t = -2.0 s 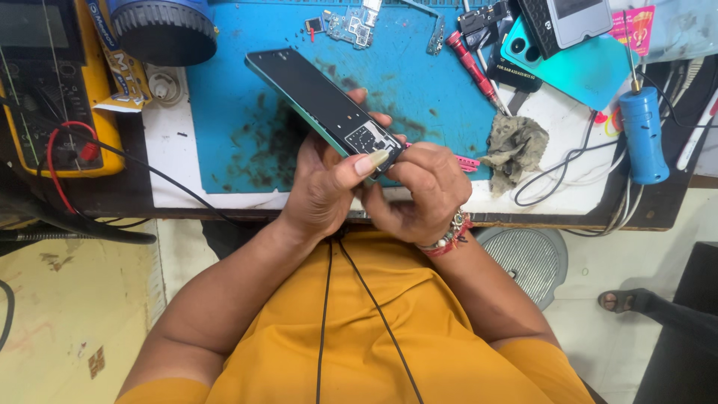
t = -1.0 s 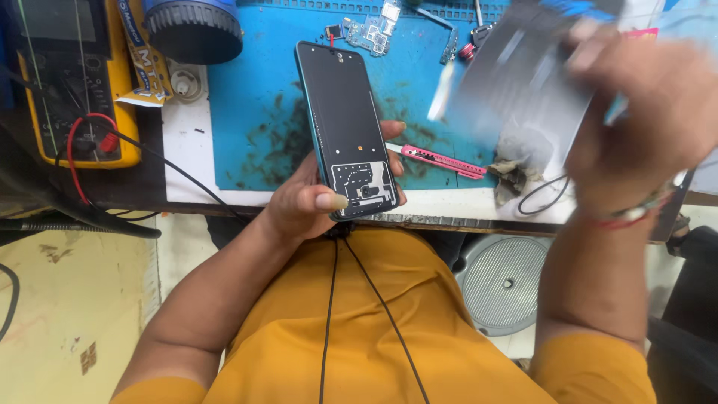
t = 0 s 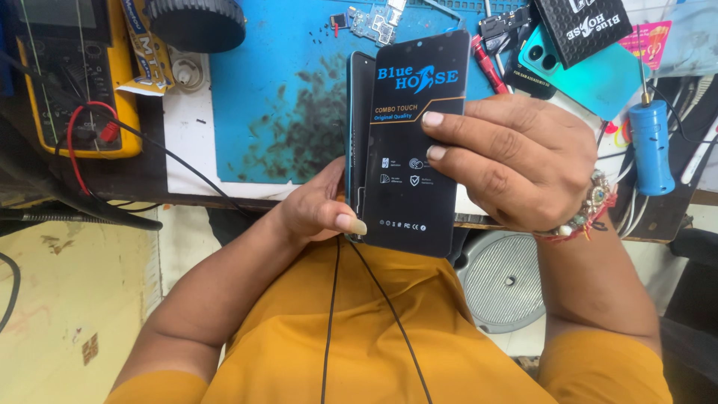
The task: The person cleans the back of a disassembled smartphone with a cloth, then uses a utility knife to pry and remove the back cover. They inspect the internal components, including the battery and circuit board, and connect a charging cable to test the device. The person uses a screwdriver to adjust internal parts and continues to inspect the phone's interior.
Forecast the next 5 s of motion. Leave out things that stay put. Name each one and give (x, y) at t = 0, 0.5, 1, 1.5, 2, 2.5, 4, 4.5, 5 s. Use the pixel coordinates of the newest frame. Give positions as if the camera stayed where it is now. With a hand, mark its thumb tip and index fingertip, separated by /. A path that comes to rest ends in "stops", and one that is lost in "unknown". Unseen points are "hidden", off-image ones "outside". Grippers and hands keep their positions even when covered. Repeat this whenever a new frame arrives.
teal smartphone body: (359, 140) (355, 142) (375, 145) (368, 145) (375, 161) (386, 185) (356, 120) (354, 121) (373, 134)
Blue Horse replacement screen: (415, 144) (402, 145) (380, 147) (372, 142) (381, 159) (394, 184) hidden hidden (410, 199)
left hand: (352, 222)/(409, 154) (351, 220)/(409, 155) (345, 212)/(402, 153) (352, 211)/(399, 151) (362, 247)/(410, 170) (372, 272)/(420, 182) (388, 213)/(390, 115) (339, 171)/(388, 113) (346, 170)/(400, 132)
right hand: (453, 136)/(437, 142) (446, 152)/(438, 146) (425, 178)/(401, 150) (393, 229)/(385, 163) (388, 252)/(380, 219) (387, 268)/(387, 197) (440, 184)/(413, 150) (414, 192)/(433, 165) (419, 205)/(431, 167)

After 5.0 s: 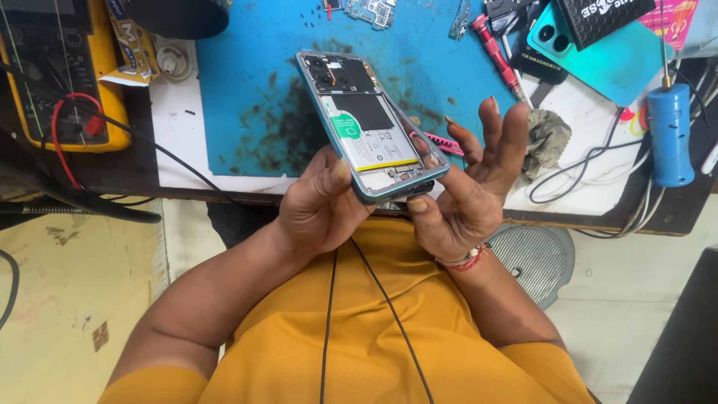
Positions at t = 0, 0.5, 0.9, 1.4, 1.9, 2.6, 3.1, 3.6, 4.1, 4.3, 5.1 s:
teal smartphone body: (368, 126) (370, 133) (375, 131) (375, 131) (380, 128) (379, 137) (380, 136) (382, 139) (385, 140) (384, 136) (376, 140)
left hand: (338, 164)/(397, 123) (333, 167)/(401, 130) (336, 162)/(400, 139) (337, 162)/(399, 144) (336, 159)/(398, 144) (335, 159)/(398, 133) (336, 160)/(397, 138) (338, 163)/(397, 141) (339, 158)/(393, 145) (314, 177)/(362, 161) (370, 209)/(374, 195)
right hand: (417, 200)/(429, 160) (419, 207)/(423, 168) (413, 208)/(415, 167) (418, 206)/(419, 168) (405, 216)/(415, 179) (391, 207)/(419, 184) (403, 210)/(416, 188) (398, 204)/(417, 192) (402, 201)/(414, 197) (404, 201)/(419, 193) (395, 215)/(416, 190)

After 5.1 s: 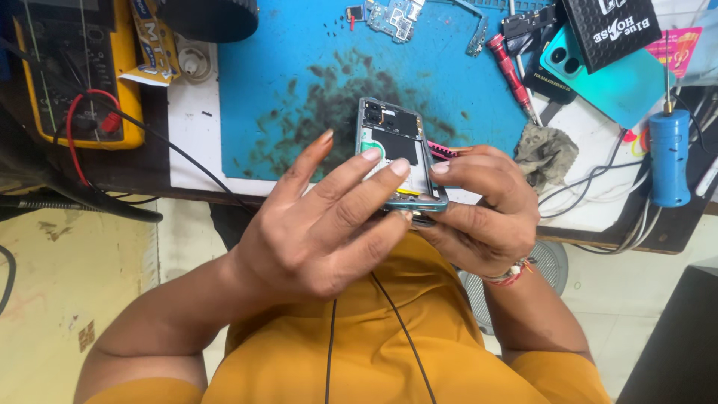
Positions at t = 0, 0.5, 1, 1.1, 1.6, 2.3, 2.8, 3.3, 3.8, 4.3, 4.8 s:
teal smartphone body: (396, 154) (396, 153) (399, 155) (399, 156) (399, 152) (399, 144) (408, 139) (401, 135) (406, 138) (417, 154) (364, 170)
Blue Horse replacement screen: (417, 220) (421, 219) (423, 221) (423, 220) (425, 216) (433, 204) (442, 203) (434, 201) (437, 202) hidden hidden
left hand: (388, 222)/(395, 208) (385, 232)/(395, 204) (388, 232)/(398, 207) (390, 231)/(399, 206) (395, 228)/(405, 200) (406, 215)/(410, 190) (403, 214)/(416, 182) (400, 211)/(409, 180) (399, 214)/(409, 183) (378, 247)/(366, 231) (357, 239)/(406, 159)
right hand: (409, 228)/(432, 203) (411, 217)/(433, 190) (415, 221)/(434, 197) (414, 220)/(432, 196) (425, 221)/(441, 195) (437, 201)/(443, 185) (438, 212)/(457, 183) (433, 201)/(449, 197) (428, 212)/(453, 192) (446, 216)/(464, 215) (408, 216)/(419, 215)

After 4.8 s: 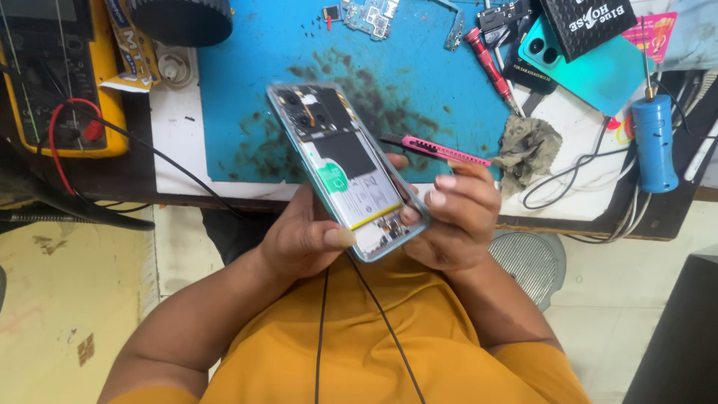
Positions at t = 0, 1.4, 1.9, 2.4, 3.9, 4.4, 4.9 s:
teal smartphone body: (348, 168) (324, 147) (309, 151) (298, 121) (294, 142) (321, 158) (344, 170)
small black speaker cover plate: (505, 16) (505, 16) (494, 21) (394, 202) (366, 190) (367, 215) (345, 235)
left hand: (338, 236)/(390, 156) (372, 231)/(355, 132) (332, 233)/(350, 131) (311, 169)/(327, 95) (339, 225)/(331, 118) (317, 242)/(372, 135) (308, 238)/(386, 156)
right hand: (396, 213)/(405, 211) (386, 230)/(409, 237) (521, 39)/(514, 17) (420, 193)/(418, 200) (385, 210)/(389, 215) (378, 246)/(390, 205) (370, 262)/(368, 238)

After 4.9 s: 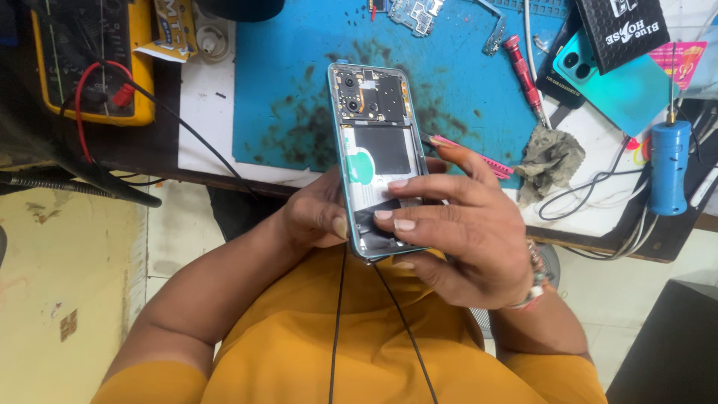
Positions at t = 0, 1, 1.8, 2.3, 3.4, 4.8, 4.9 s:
teal smartphone body: (379, 159) (383, 157) (355, 134) (355, 139) (371, 182) (384, 155) (385, 153)
small black speaker cover plate: (384, 224) (389, 217) (392, 195) (407, 206) (386, 212) (376, 161) (376, 155)
left hand: (340, 225)/(416, 150) (347, 214)/(407, 156) (355, 218)/(392, 104) (367, 235)/(408, 112) (346, 263)/(359, 205) (331, 155)/(359, 120) (337, 150)/(354, 114)
right hand: (398, 255)/(403, 229) (392, 253)/(403, 227) (385, 230)/(409, 225) (392, 227)/(401, 225) (416, 222)/(420, 206) (412, 151)/(411, 130) (406, 151)/(411, 127)

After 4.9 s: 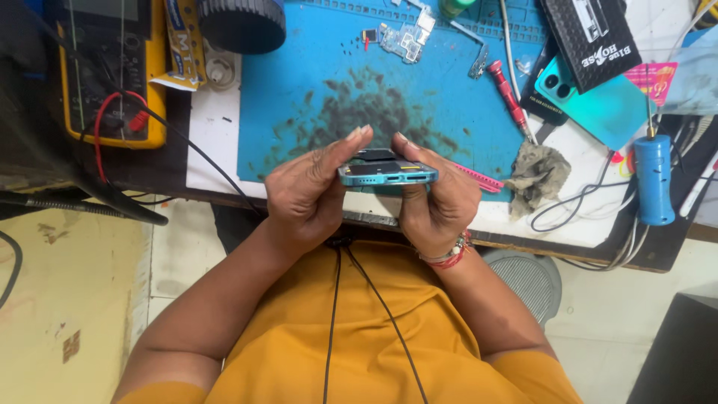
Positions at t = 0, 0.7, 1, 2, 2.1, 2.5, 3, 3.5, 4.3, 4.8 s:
teal smartphone body: (384, 167) (374, 180) (384, 184) (386, 136) (390, 140) (370, 157) (366, 153) (337, 134) (349, 155) (359, 151)
Blue Horse replacement screen: hidden (358, 175) (384, 189) (376, 136) (380, 142) (361, 161) (359, 156) (332, 136) (348, 156) (358, 152)
pink utility knife: (476, 177) (476, 177) (476, 177) (476, 177) (476, 177) (476, 177) (476, 177) (460, 167) (517, 144) (517, 144)
left hand: (340, 166)/(356, 132) (362, 182)/(372, 158) (363, 188)/(373, 169) (369, 155)/(375, 134) (375, 160)/(380, 134) (342, 143)/(352, 132) (344, 149)/(361, 121) (341, 150)/(354, 131) (279, 110)/(383, 151) (286, 106)/(389, 130)
right hand: (403, 165)/(407, 144) (409, 179)/(407, 164) (422, 192)/(441, 168) (406, 180)/(425, 149) (408, 183)/(423, 154) (397, 210)/(405, 185) (397, 214)/(398, 193) (457, 170)/(462, 153) (385, 210)/(383, 201) (387, 204)/(382, 191)

